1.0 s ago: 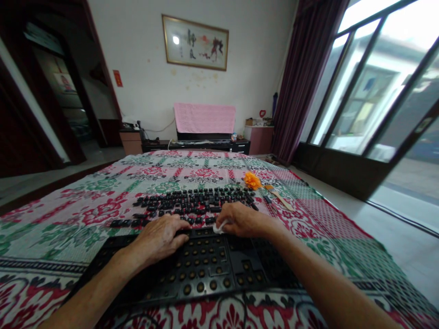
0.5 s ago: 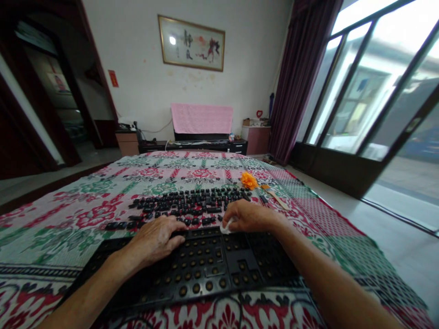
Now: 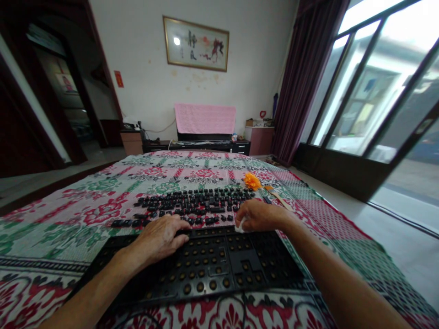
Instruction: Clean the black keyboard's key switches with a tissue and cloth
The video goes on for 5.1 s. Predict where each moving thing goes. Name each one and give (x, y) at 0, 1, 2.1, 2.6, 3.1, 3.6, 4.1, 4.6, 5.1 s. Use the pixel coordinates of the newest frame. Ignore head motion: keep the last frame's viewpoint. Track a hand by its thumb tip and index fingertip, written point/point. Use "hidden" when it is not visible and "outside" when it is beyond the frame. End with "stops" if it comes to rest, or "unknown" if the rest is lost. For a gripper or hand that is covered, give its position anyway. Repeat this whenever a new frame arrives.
crumpled white tissue: (239, 227) (232, 226) (225, 226) (255, 217) (237, 227) (224, 228) (211, 220) (201, 210) (190, 217)
left hand: (186, 236)/(190, 229) (188, 236)/(190, 231) (189, 232)/(190, 230) (188, 233)/(191, 229) (188, 233)/(191, 229) (189, 233)/(192, 228) (194, 230)/(196, 222) (199, 217)/(202, 209) (188, 217)/(193, 215)
right hand: (246, 227)/(237, 227) (239, 226)/(231, 225) (235, 223)/(226, 225) (262, 217)/(254, 217) (239, 226)/(230, 226) (233, 226)/(224, 225) (214, 222)/(211, 220) (205, 213)/(202, 215) (195, 223)/(189, 221)

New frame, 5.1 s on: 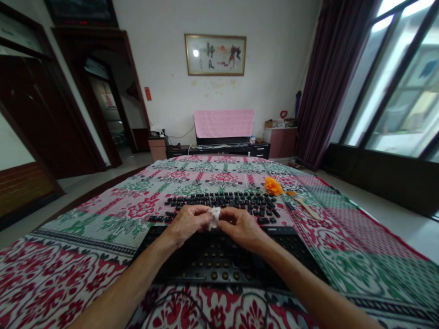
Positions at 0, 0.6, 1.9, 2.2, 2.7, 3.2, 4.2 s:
crumpled white tissue: (214, 217) (184, 237) (169, 236) (164, 238) (172, 235) (170, 239) (150, 239)
left hand: (213, 216)/(217, 215) (182, 237)/(184, 237) (166, 235)/(171, 234) (158, 240)/(166, 239) (162, 236)/(173, 236) (163, 241)/(174, 239) (144, 239)/(154, 240)
right hand: (219, 222)/(213, 221) (211, 233)/(206, 234) stops

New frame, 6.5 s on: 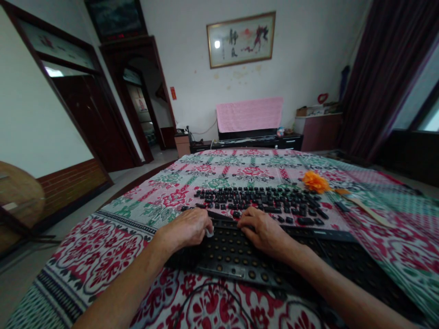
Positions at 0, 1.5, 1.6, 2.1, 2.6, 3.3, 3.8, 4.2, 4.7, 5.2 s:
crumpled white tissue: (209, 232) (232, 234) (231, 236) (234, 231) (239, 232) (241, 229) (239, 232) (241, 233) (243, 234) (247, 233)
left hand: (202, 230)/(209, 234) (227, 231)/(231, 236) (225, 233)/(229, 239) (229, 230)/(232, 235) (233, 231)/(240, 231) (235, 229)/(238, 234) (233, 233)/(239, 235) (245, 232)/(240, 237) (236, 232)/(244, 238) (240, 232)/(248, 236)
right hand: (245, 227)/(239, 229) (248, 229)/(239, 229) (247, 229)/(239, 229) (247, 229)/(239, 231) (263, 230)/(251, 229) (262, 230)/(251, 228) (267, 231)/(252, 229) (266, 231)/(254, 227) (265, 232)/(255, 229) (269, 232)/(256, 231)

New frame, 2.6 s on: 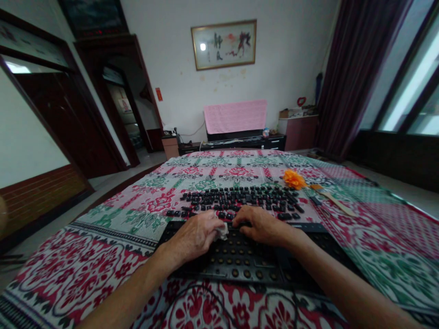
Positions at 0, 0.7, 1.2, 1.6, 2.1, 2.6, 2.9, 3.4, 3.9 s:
crumpled white tissue: (222, 232) (225, 229) (223, 232) (225, 233) (227, 234) (230, 232) (238, 233) (239, 232) (245, 232)
left hand: (217, 231)/(223, 231) (219, 229)/(222, 234) (217, 234)/(223, 235) (229, 231)/(224, 237) (220, 233)/(228, 238) (224, 232)/(232, 235) (230, 236)/(236, 238) (232, 236)/(236, 238) (239, 234)/(245, 236)
right hand: (246, 228)/(234, 228) (245, 228)/(235, 227) (250, 228)/(236, 228) (249, 229)/(238, 226) (247, 230)/(239, 228) (251, 229)/(240, 229) (255, 231)/(247, 229) (260, 231)/(249, 230) (260, 231)/(251, 232)

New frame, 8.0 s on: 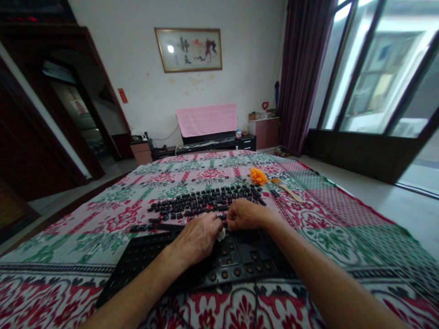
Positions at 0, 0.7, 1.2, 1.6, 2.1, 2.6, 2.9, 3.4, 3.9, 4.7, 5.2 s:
crumpled white tissue: (222, 234) (223, 232) (227, 237) (220, 237) (215, 234) (215, 235) (215, 238) (214, 228) (225, 233) (233, 238) (237, 235)
left hand: (214, 231)/(219, 233) (216, 234)/(219, 239) (221, 238)/(224, 241) (212, 238)/(216, 242) (209, 237)/(215, 241) (208, 235)/(214, 238) (208, 239)/(213, 243) (214, 225)/(212, 224) (203, 239)/(207, 236) (200, 233)/(206, 234) (201, 233)/(206, 235)
right hand: (233, 225)/(233, 228) (232, 227)/(234, 230) (232, 227)/(234, 230) (230, 229)/(231, 231) (232, 229)/(232, 231) (231, 229)/(232, 231) (230, 223)/(226, 224) (216, 234)/(214, 226) (231, 230)/(231, 231) (240, 236)/(236, 239) (243, 234)/(237, 238)

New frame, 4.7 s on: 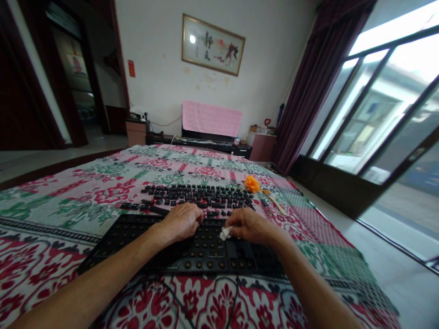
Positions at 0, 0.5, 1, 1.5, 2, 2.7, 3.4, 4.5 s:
crumpled white tissue: (225, 233) (229, 231) (229, 230) (231, 215) (234, 216) (234, 226) (234, 228) (241, 234)
right hand: (232, 232)/(227, 234) (235, 231)/(229, 233) (237, 227)/(227, 229) (237, 214)/(232, 215) (243, 217)/(236, 216) (242, 227)/(234, 230) (241, 229)/(234, 232) (247, 233)/(239, 234)

